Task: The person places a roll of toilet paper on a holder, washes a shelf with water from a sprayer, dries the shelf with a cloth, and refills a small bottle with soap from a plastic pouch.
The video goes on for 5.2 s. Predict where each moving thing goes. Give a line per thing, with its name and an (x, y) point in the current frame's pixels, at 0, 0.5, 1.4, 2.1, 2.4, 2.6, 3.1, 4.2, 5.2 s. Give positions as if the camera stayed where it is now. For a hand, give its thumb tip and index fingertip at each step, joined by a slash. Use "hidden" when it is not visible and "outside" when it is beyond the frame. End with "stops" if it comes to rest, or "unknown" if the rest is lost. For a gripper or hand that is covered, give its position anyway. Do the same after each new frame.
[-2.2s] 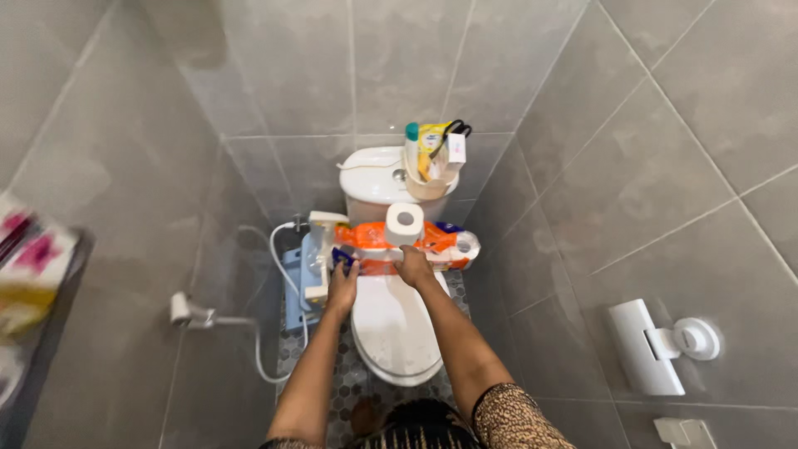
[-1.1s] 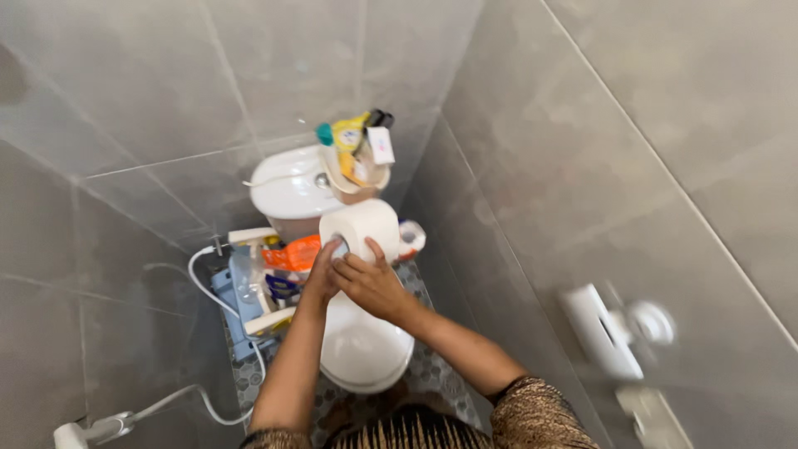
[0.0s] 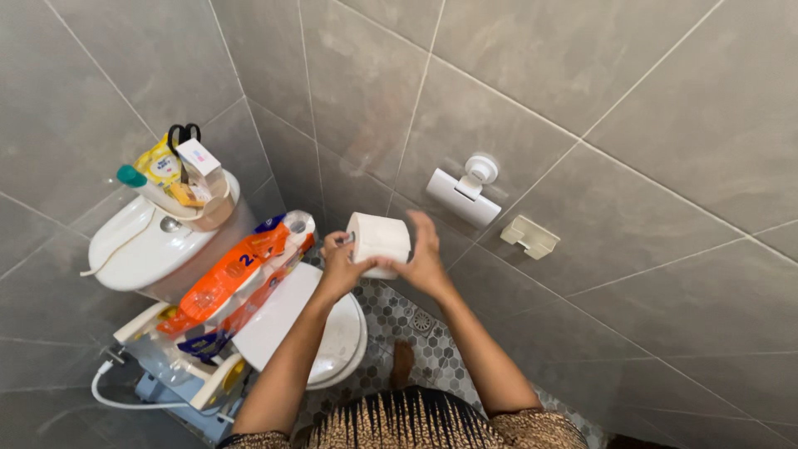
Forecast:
white toilet paper roll: (379, 243) (389, 252) (354, 242) (399, 244) (463, 298) (487, 296) (462, 261) (430, 247) hidden
white toilet paper holder with flap: (464, 198) (464, 198) (456, 204) (480, 212) (472, 207) (464, 214) (469, 212) (457, 212) hidden
left hand: (378, 267)/(368, 249) (388, 272)/(385, 254) (346, 256)/(345, 241) (384, 263)/(386, 244) (436, 306)/(452, 287) (463, 301)/(474, 284) (445, 265)/(450, 249) (395, 254)/(394, 241) outside
right hand: (388, 252)/(411, 217) (404, 227)/(402, 222) (480, 235)/(486, 221) (485, 237)/(486, 231) (484, 236)/(484, 238) (482, 242)/(483, 250) (487, 242)/(484, 251) (460, 253)/(493, 231) outside

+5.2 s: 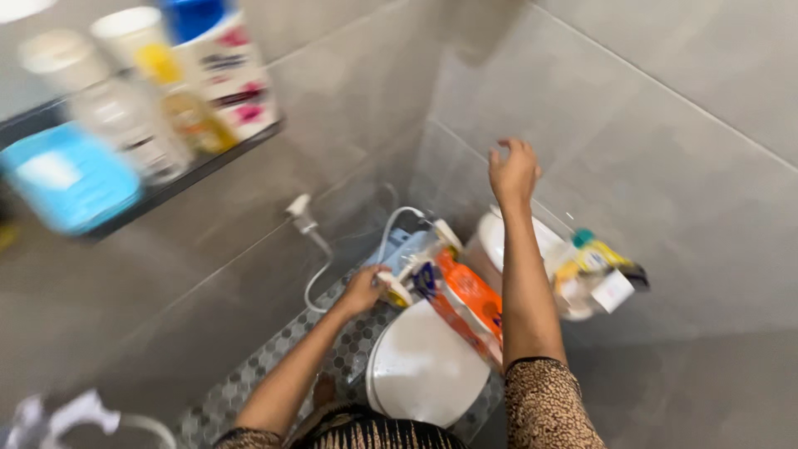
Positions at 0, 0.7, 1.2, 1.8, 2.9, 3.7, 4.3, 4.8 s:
white shampoo bottle with blue cap: (224, 69) (250, 59) outside (471, 201) (544, 214) (553, 222) stops
bunch of toiletry bottles and tube: (140, 110) (140, 110) (140, 110) (140, 110) (140, 110) (140, 110) (141, 96) (183, 83)
left hand: (388, 283)/(389, 269) (183, 192)/(164, 163) (225, 183)/(214, 161) (468, 242)/(485, 246) (421, 259)/(424, 259) (152, 183)/(78, 157) (105, 57)/(81, 33) (145, 31)/(125, 14)
right hand: (494, 152)/(503, 142) (195, 42)/(201, 5) outside (506, 165)/(464, 155) (540, 211)/(556, 193) (320, 141)/(343, 77) (153, 80)/(149, 41) (194, 51)/(213, 7)

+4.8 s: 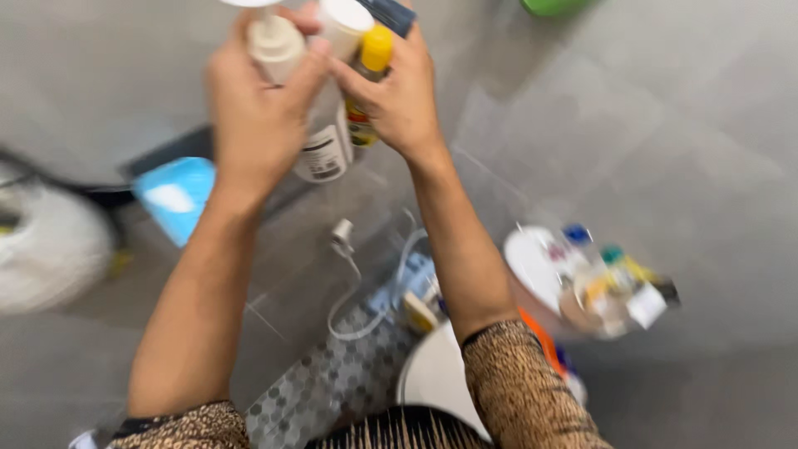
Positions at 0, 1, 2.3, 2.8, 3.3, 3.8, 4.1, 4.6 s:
bunch of toiletry bottles and tube: (334, 87) (545, 244) (555, 232) (559, 230) (566, 244) stops
blue soap dish: (177, 197) (177, 197) (177, 197) (177, 197) (177, 197) (177, 197) (177, 197) (209, 203)
left hand: (320, 46)/(305, 31) (551, 232)/(544, 224) (551, 247)/(545, 210) (550, 247)/(540, 206) (533, 252)/(510, 212) (434, 254)/(423, 223) (245, 296)/(221, 275) (223, 225)/(146, 204)
right hand: (327, 60)/(345, 25) (545, 251)/(565, 247) (549, 244)/(570, 228) (548, 260)/(570, 226) (542, 248)/(576, 223) (424, 133)/(426, 123) (272, 156)/(298, 103) (281, 147)/(295, 98)

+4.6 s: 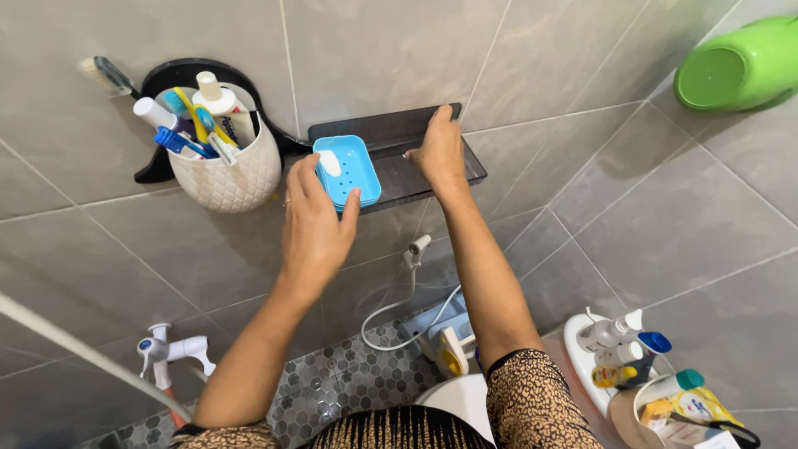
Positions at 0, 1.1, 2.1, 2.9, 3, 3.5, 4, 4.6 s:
blue soap dish: (347, 171) (534, 258) (494, 443) hidden hidden hidden (483, 447) (483, 447)
white bidet sprayer: (418, 249) (418, 249) (418, 249) (418, 249) (418, 249) (440, 263) (470, 316) (523, 183)
left hand: (354, 191)/(314, 151) (518, 289)/(510, 240) (482, 424)/(465, 410) (453, 351)/(447, 341) (421, 329)/(420, 321) (385, 322)/(382, 301) (473, 354)/(472, 356) (334, 268)/(344, 260)
right hand: (406, 152)/(438, 118) (565, 264)/(577, 261) (509, 445)/outside (478, 306)/(478, 300) (443, 280)/(454, 264) (431, 256)/(451, 253) (497, 340)/(456, 314) (563, 139)/(524, 194)

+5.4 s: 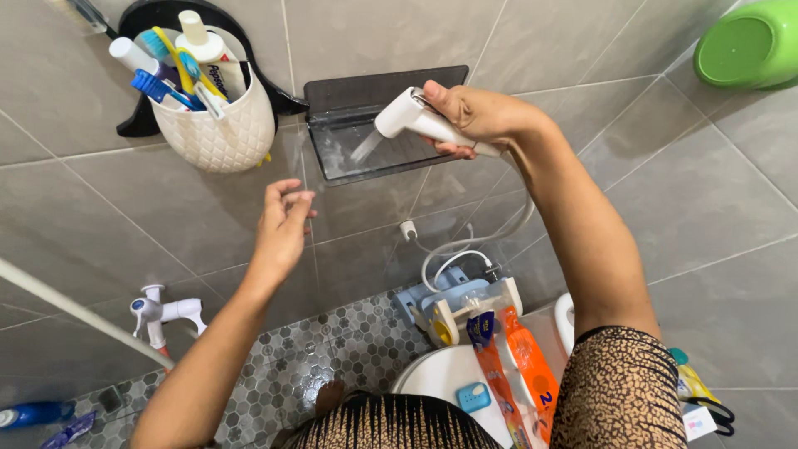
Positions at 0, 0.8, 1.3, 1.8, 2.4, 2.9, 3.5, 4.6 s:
white bidet sprayer: (421, 120) (435, 103) (493, 119) (486, 128) (547, 132) (527, 127) (519, 128) (474, 122)
dark translucent plastic shelf: (389, 127) (389, 127) (389, 127) (395, 121) (397, 94) (395, 88) (394, 87) (388, 128)
left hand: (306, 196)/(297, 184) (290, 203)/(274, 181) (289, 211)/(276, 192) (329, 184)/(329, 169) (317, 95)/(313, 81) (313, 86)/(310, 78) (311, 89)/(310, 78) (326, 191)/(318, 171)
right hand: (430, 83)/(436, 143) (447, 66)/(440, 121) (511, 89)/(494, 138) (518, 91)/(486, 142) (603, 94)/(537, 144) (579, 87)/(518, 136) (568, 85)/(511, 139) (491, 87)/(475, 141)

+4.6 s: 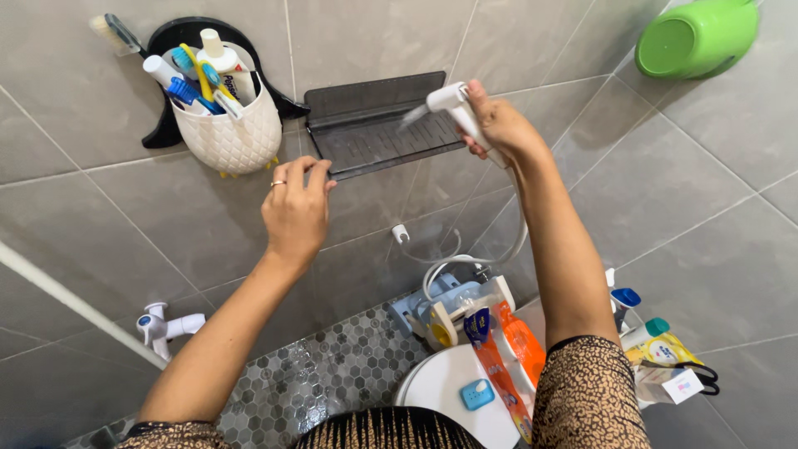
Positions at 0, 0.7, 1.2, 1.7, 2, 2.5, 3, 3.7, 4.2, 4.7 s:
white bidet sprayer: (460, 112) (415, 128) (404, 124) (431, 125) (479, 120) (495, 114) (490, 112) (407, 110) (415, 115) (430, 100)
left hand: (334, 184)/(327, 165) (328, 182)/(325, 172) (322, 191)/(322, 174) (351, 184)/(345, 167) (398, 160)/(386, 159) (377, 155)/(359, 166) (385, 150)/(360, 151) (365, 160)/(326, 164) (355, 159)/(319, 163) (367, 190)/(338, 150)
right hand: (472, 80)/(462, 131) (412, 92)/(424, 146) (401, 86)/(414, 143) (429, 88)/(438, 142) (484, 81)/(483, 138) (508, 74)/(496, 133) (501, 71)/(492, 130) (413, 71)/(416, 131) (419, 76)/(424, 134) (435, 61)/(430, 118)

